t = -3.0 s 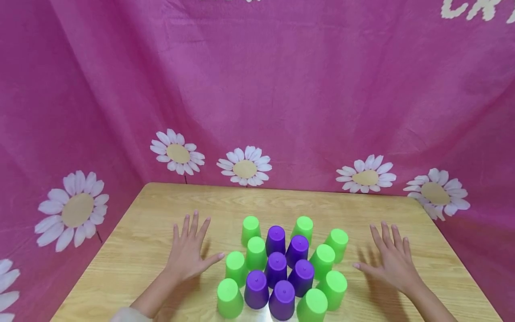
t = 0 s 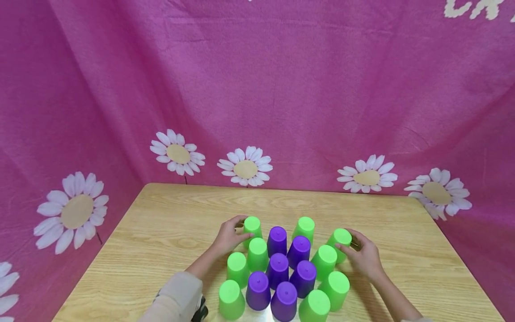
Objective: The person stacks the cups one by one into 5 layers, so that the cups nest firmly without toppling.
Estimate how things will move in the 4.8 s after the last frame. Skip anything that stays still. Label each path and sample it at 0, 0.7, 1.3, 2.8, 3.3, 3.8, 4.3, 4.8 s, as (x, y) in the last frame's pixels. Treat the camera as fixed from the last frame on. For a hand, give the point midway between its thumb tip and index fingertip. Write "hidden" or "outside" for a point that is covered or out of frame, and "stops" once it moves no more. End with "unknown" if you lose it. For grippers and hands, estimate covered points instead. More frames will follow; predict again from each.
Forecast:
green plastic cup: (253, 230) (251, 225) (249, 220) (250, 215) stops
green plastic cup: (339, 244) (343, 234) (341, 218) (292, 199) (282, 201) (275, 207) (275, 212) (272, 214)
left hand: (256, 223) (253, 215) (252, 211) (252, 206) (249, 205) (248, 210) (243, 228) (246, 243)
right hand: (339, 233) (346, 222) (343, 207) (296, 189) (286, 191) (280, 197) (279, 202) (276, 203)

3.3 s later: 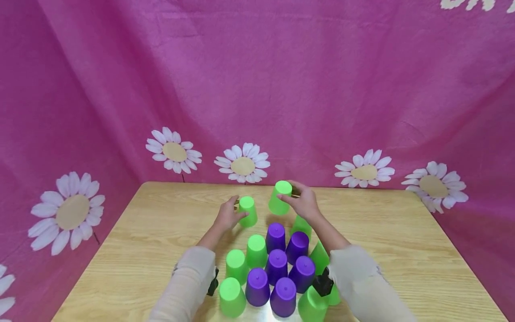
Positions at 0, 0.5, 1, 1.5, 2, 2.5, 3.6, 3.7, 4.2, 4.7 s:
green plastic cup: (280, 198) (273, 205) (273, 210) (270, 211) (270, 214) (268, 212) (271, 216) stops
left hand: (247, 202) (246, 208) (241, 225) (244, 240) (247, 251) (248, 252) (245, 256) (245, 256) (243, 255) (240, 250)
right hand: (283, 188) (277, 194) (277, 199) (274, 199) (272, 204) (273, 201) (288, 197) (291, 199) (303, 207) (306, 213)

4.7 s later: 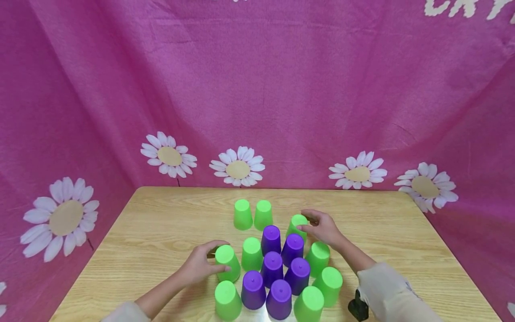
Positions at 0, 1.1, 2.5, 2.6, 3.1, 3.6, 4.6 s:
green plastic cup: (227, 263) (221, 235) (243, 215) (245, 215) (258, 206) (266, 201) (281, 204)
green plastic cup: (297, 227) (297, 227) (308, 223) (308, 222) (308, 220) (311, 217) (310, 214)
left hand: (235, 253) (228, 224) (250, 206) (252, 205) (264, 197) (273, 194) (287, 196)
right hand: (301, 215) (301, 220) (312, 213) (312, 212) (313, 209) (316, 206) (315, 203)

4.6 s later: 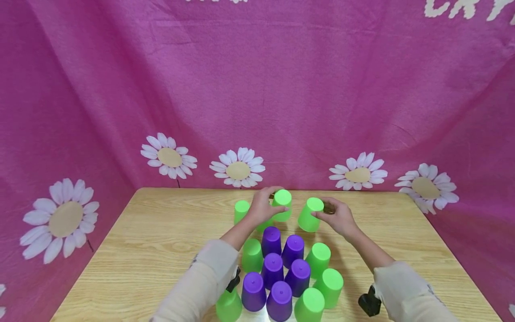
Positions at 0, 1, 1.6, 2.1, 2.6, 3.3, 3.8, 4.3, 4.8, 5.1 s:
green plastic cup: (282, 205) (286, 218) (286, 219) (287, 218) (283, 217) stops
green plastic cup: (311, 215) (304, 219) stops
left hand: (288, 197) (290, 210) (288, 210) (287, 208) (290, 203) (286, 193) (276, 197) (264, 207) (258, 220) (256, 228)
right hand: (315, 204) (309, 209) (306, 212) (307, 213) (309, 210) (317, 203) (317, 211) (319, 223) (321, 234) (321, 242)

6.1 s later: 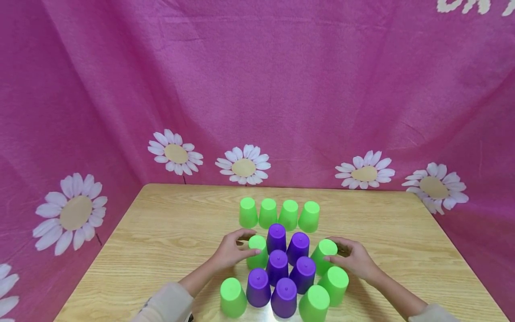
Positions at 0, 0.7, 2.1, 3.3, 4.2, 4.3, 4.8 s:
green plastic cup: (324, 256) (328, 245) (333, 224) (331, 219) stops
green plastic cup: (257, 251) (257, 251) (257, 251) (258, 251) (254, 248) (253, 246) (249, 239)
left hand: (261, 238) (263, 241) (262, 242) (262, 241) (259, 236) (258, 234) (254, 226)
right hand: (326, 244) (331, 232) (335, 211) (333, 207) (345, 208) (345, 210) (341, 226)

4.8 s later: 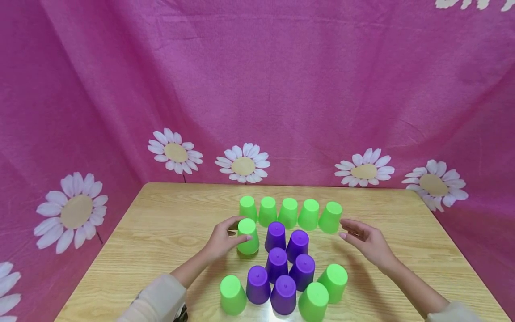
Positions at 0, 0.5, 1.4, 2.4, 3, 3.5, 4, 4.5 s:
green plastic cup: (248, 236) (246, 230) (251, 208) (257, 194) stops
green plastic cup: (333, 283) (333, 283) (333, 283) (333, 282) (341, 263) (341, 234) (336, 210) (330, 192)
left hand: (253, 224) (252, 218) (256, 197) (262, 183) (264, 182) (263, 181) (262, 181) (258, 183)
right hand: (341, 224) (338, 239) (336, 263) (334, 272) (343, 253) (343, 226) (338, 204) (332, 185)

